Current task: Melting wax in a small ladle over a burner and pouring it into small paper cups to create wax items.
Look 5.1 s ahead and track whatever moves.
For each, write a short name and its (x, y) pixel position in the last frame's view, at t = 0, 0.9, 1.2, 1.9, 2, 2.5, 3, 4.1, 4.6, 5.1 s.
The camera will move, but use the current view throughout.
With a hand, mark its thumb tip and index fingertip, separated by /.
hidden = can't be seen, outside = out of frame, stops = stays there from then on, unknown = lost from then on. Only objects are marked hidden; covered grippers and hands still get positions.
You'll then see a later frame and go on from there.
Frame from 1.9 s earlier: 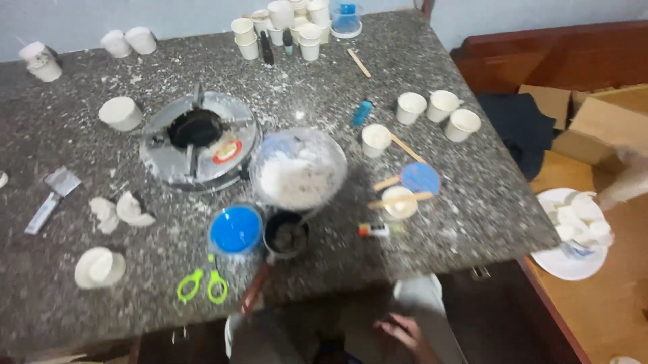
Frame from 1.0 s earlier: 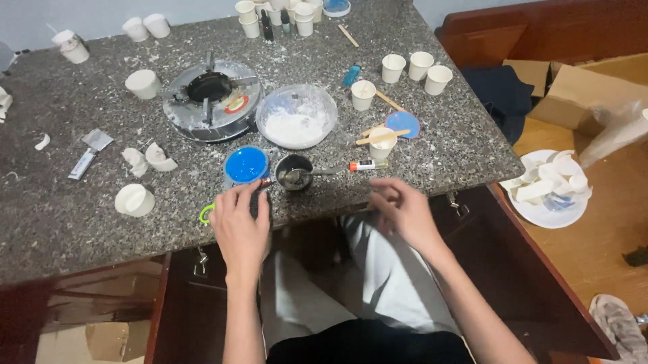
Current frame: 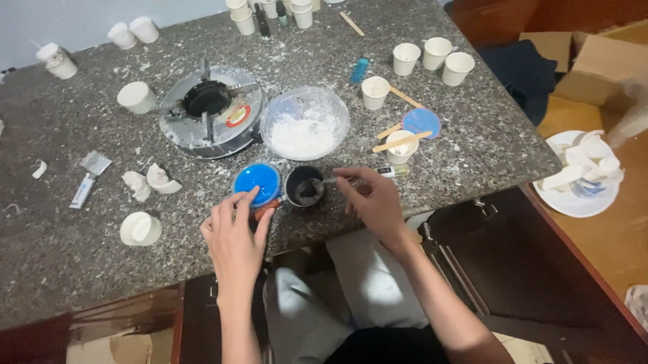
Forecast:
small metal ladle with wooden handle: (301, 189) (299, 193) (302, 190) (325, 184) (333, 173) (352, 122) (359, 121) (364, 126) stops
thin metal spoon: (327, 181) (329, 176) (329, 185) (367, 160) (377, 150) (399, 118) (402, 117) (414, 123) stops
left hand: (270, 211)/(257, 193) (272, 227)/(260, 217) (290, 224)/(286, 221) (313, 214)/(313, 205) (321, 206)/(321, 196) (333, 158)/(327, 158) (334, 158)/(330, 154) (344, 159)/(341, 149) (340, 167)/(337, 155) (346, 166)/(342, 155)
right hand: (341, 181)/(339, 173) (345, 177)/(336, 173) (347, 182)/(341, 181) (391, 162)/(383, 161) (406, 151)/(397, 150) (436, 113)/(422, 112) (436, 110)/(424, 110) (445, 119)/(433, 118) stops

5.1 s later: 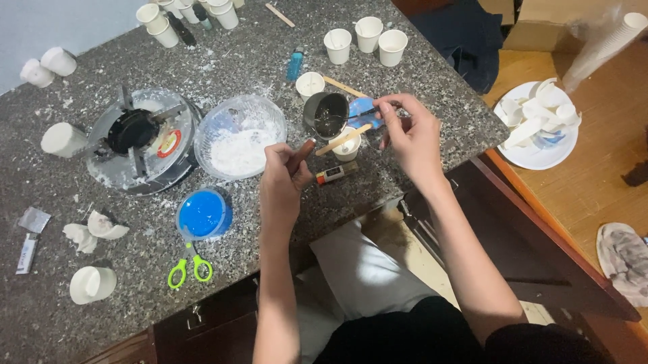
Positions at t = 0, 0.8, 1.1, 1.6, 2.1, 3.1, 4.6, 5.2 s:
thin metal spoon: (356, 115) (359, 117) (360, 116) (360, 120) (362, 122) (362, 123) (367, 126) (365, 127)
left hand: (302, 168)/(292, 159) (305, 169)/(296, 151) (304, 169)/(293, 148) (303, 167)/(289, 137) stops
right hand: (386, 103)/(374, 104) (387, 106)/(377, 107) (390, 106)/(378, 107) (392, 112)/(382, 112) (392, 115)/(383, 115) (393, 119)/(383, 117) (395, 125)/(385, 123) (394, 128)/(383, 123)

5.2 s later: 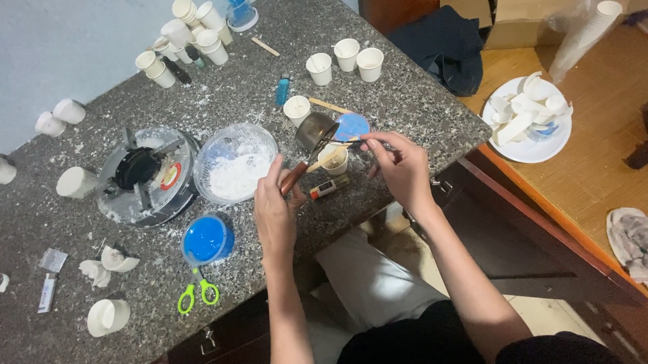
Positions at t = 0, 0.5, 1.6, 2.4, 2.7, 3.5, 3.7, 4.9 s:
right hand: (374, 140)/(363, 136) (373, 141)/(364, 137) (374, 146)/(363, 141) (372, 146)/(362, 139) (368, 149)/(357, 143) (368, 154)/(355, 156) (369, 153)/(357, 154) (377, 146)/(366, 144)

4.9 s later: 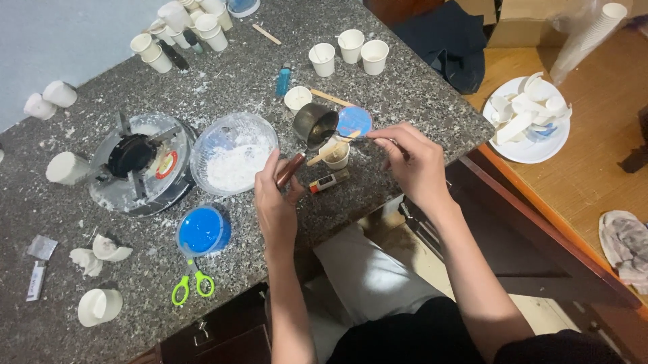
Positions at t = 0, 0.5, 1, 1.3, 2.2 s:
small metal ladle with wooden handle: (314, 128) (318, 127) (328, 135) (321, 132) (288, 170)
thin metal spoon: (351, 139) (351, 132) (358, 138) (351, 138) (307, 161)
left hand: (294, 181)/(272, 150) (292, 179)/(279, 149) (294, 176)/(291, 153) (289, 176)/(282, 155) (269, 216)/(225, 199)
right hand: (380, 139)/(369, 137) (378, 137)/(367, 132) (376, 142)/(364, 141) (372, 139)/(359, 137) (330, 159)/(323, 147)

